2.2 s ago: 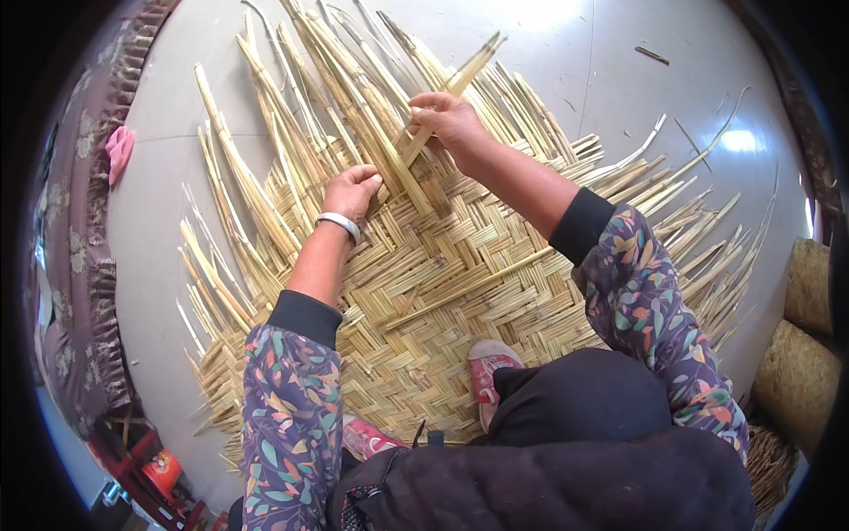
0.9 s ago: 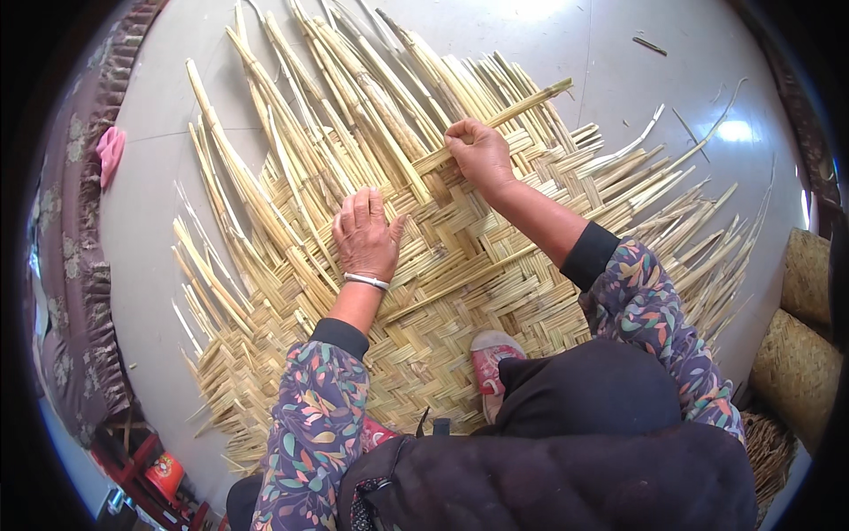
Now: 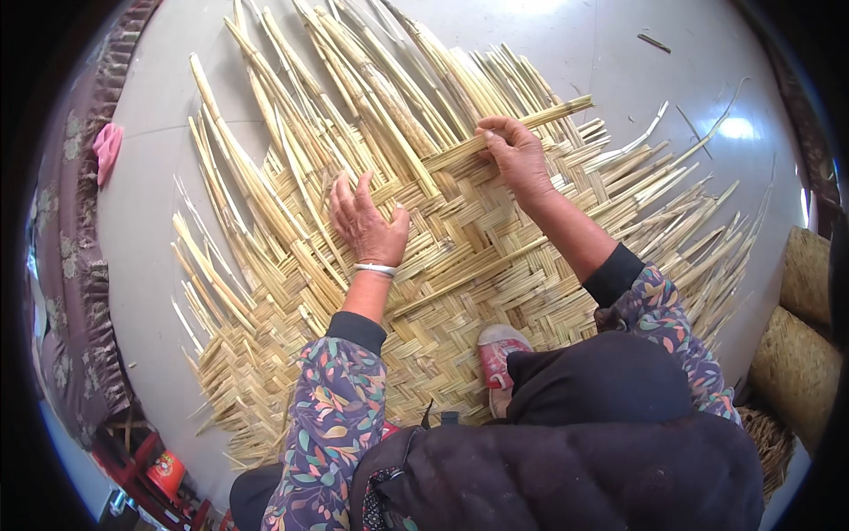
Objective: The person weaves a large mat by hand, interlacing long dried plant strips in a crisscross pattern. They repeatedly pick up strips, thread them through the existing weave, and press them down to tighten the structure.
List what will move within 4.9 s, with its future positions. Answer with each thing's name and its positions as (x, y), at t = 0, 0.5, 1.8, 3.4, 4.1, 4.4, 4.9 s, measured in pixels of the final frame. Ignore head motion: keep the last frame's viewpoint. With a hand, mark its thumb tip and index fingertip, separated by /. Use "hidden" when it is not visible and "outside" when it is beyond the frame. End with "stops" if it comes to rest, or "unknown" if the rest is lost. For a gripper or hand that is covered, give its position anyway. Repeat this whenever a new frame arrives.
short flat reed strip: (478, 145) (491, 135) (486, 147) (499, 123) (512, 126) (531, 121) (523, 131)
left hand: (396, 208)/(367, 171) (449, 161)/(436, 125) (427, 132)/(423, 151) (439, 177)/(427, 141) (459, 163)/(455, 144) (509, 133)/(497, 127) (494, 110)/(483, 123)
right hand: (483, 131)/(478, 126) (524, 120)/(521, 113) (440, 109)/(444, 105) (505, 111)/(499, 106) (532, 111)/(526, 105) (553, 112)/(550, 108) (505, 75)/(505, 77)

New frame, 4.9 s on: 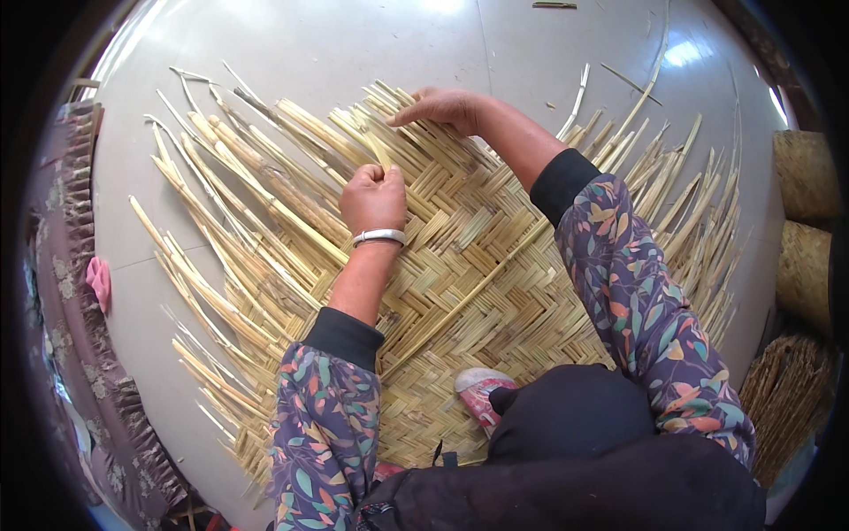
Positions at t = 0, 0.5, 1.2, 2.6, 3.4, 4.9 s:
long thin reed strip: (533, 235) (533, 235) (533, 235) (436, 246) (409, 280) (413, 280)
left hand: (394, 168)/(390, 183) (404, 169)/(397, 175) (438, 217)/(408, 191) (407, 371)/(402, 371) (389, 356)/(400, 360) (395, 353)/(399, 353)
right hand: (393, 125)/(400, 123) (399, 129)/(395, 126) (433, 116)/(437, 94) (425, 274)/(432, 279) (401, 308)/(409, 314) (407, 319)/(412, 321)

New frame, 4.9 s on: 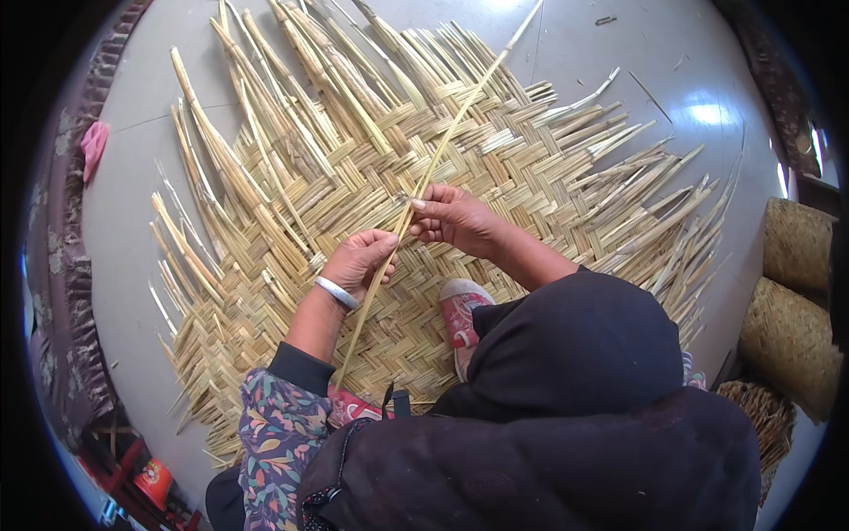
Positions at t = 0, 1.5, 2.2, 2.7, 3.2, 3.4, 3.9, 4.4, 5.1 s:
long thin reed strip: (427, 178) (438, 166) (440, 159) (451, 143) (439, 155) (438, 154) (427, 156) (428, 156) (427, 178)
left hand: (392, 238)/(395, 243) (403, 250)/(398, 254) (407, 246)/(401, 247) (408, 261)/(399, 264) (403, 230)/(401, 240) (401, 223)/(404, 236) (399, 219)/(412, 236) (408, 231)/(410, 239) (402, 234)/(402, 240)
right hand: (418, 201)/(421, 206) (419, 193)/(419, 196) (415, 208)/(411, 199) (443, 155)/(444, 157) (415, 205)/(418, 206) (418, 202)/(417, 200) (418, 195)/(416, 197) (418, 200)/(417, 200) (402, 218)/(408, 227)

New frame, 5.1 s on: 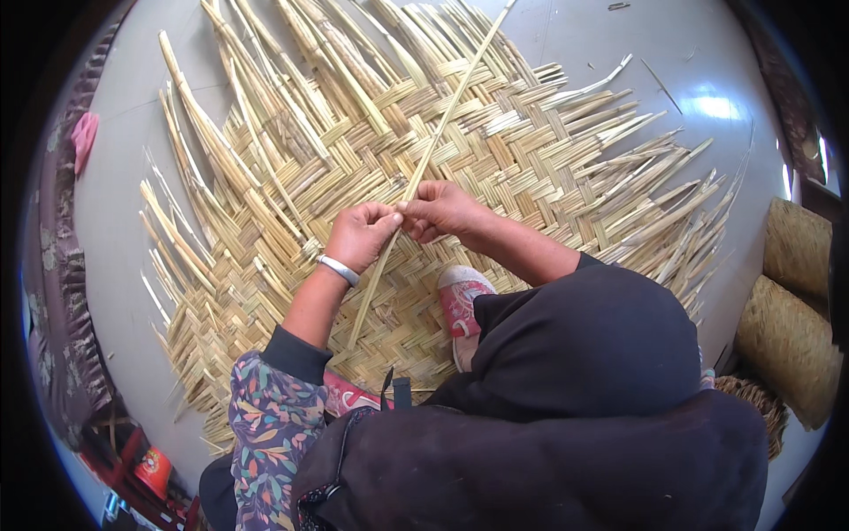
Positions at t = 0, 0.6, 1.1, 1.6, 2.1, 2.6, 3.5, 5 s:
long thin reed strip: (426, 159) (448, 127) (455, 122) (447, 112) (447, 112) (457, 113) (458, 122) (458, 115)
left hand: (399, 219)/(399, 224) (398, 241)/(396, 249) (389, 231)/(393, 239) (400, 226)/(391, 221) (387, 215)/(387, 230) (387, 222)/(373, 232) (374, 218)/(363, 233) (378, 223)/(374, 223)
right hand: (399, 202)/(405, 211) (425, 163)/(431, 171) (414, 194)/(412, 195) (399, 214)/(407, 213) (404, 193)/(407, 197) (414, 179)/(418, 184) (393, 190)/(400, 201) (394, 199)/(393, 199)

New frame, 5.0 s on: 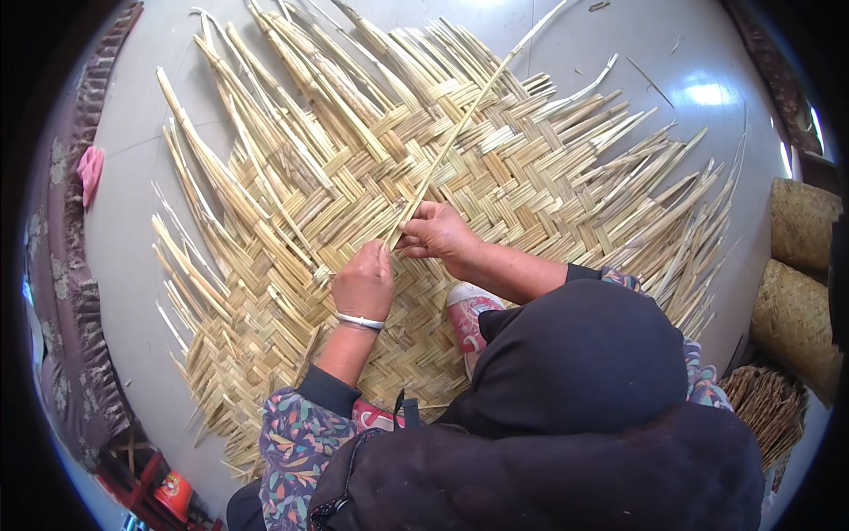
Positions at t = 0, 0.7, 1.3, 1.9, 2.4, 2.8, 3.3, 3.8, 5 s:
long thin reed strip: (454, 135) (441, 133) (402, 210) (395, 223) (387, 223) (380, 229) (387, 233) (388, 228) (437, 118)
left hand: (385, 247)/(381, 247) (389, 245)/(394, 246) (374, 222)/(358, 227) (377, 221)/(379, 223) (321, 223)/(330, 222) (288, 229)/(297, 222) (245, 244)/(256, 236) (275, 219)/(258, 209) (375, 240)/(375, 246)
right hand: (399, 222)/(398, 223) (409, 207)/(426, 167) (403, 211)/(411, 206) (395, 223)/(404, 221) (394, 225)/(405, 219) (397, 231)/(406, 232) (400, 233)/(409, 234) (394, 227)/(401, 221) (382, 236)/(384, 241)

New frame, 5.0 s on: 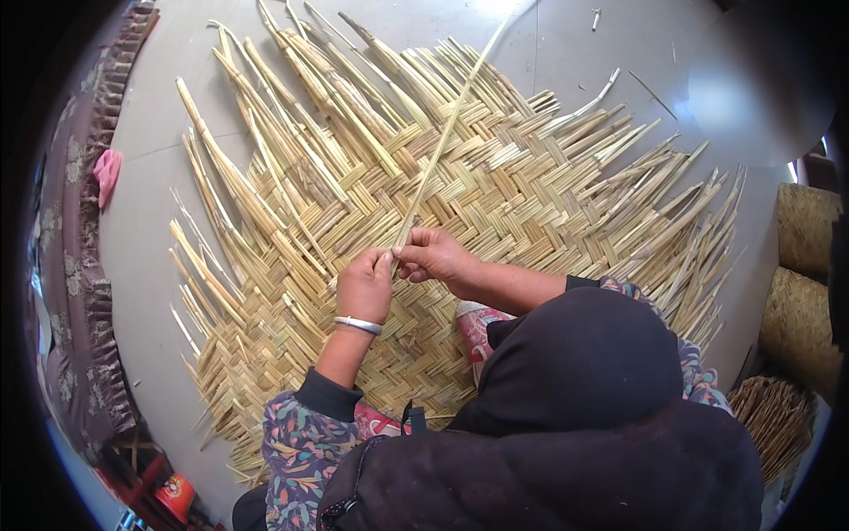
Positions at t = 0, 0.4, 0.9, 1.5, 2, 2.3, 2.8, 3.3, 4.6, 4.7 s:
long thin reed strip: (447, 135) (453, 134) (472, 123) (478, 113) (434, 112) (426, 124) (446, 132) (443, 132) (489, 108) (489, 109)
left hand: (387, 252)/(388, 258) (386, 262)/(384, 264) (388, 273)/(385, 270) (384, 281)/(380, 276) (378, 252)/(361, 241) (368, 240)/(359, 237) (371, 246)/(363, 249) (371, 237)/(368, 264) (387, 267)/(372, 282) (387, 267)/(371, 283)
right hand: (394, 248)/(396, 253) (411, 207)/(407, 209) (445, 164)/(437, 163) (462, 134)/(457, 132) (415, 149)/(408, 154) (377, 211)/(382, 221) (390, 218)/(395, 224) (393, 228)/(398, 232) (474, 128)/(464, 127) (477, 123)/(469, 121)

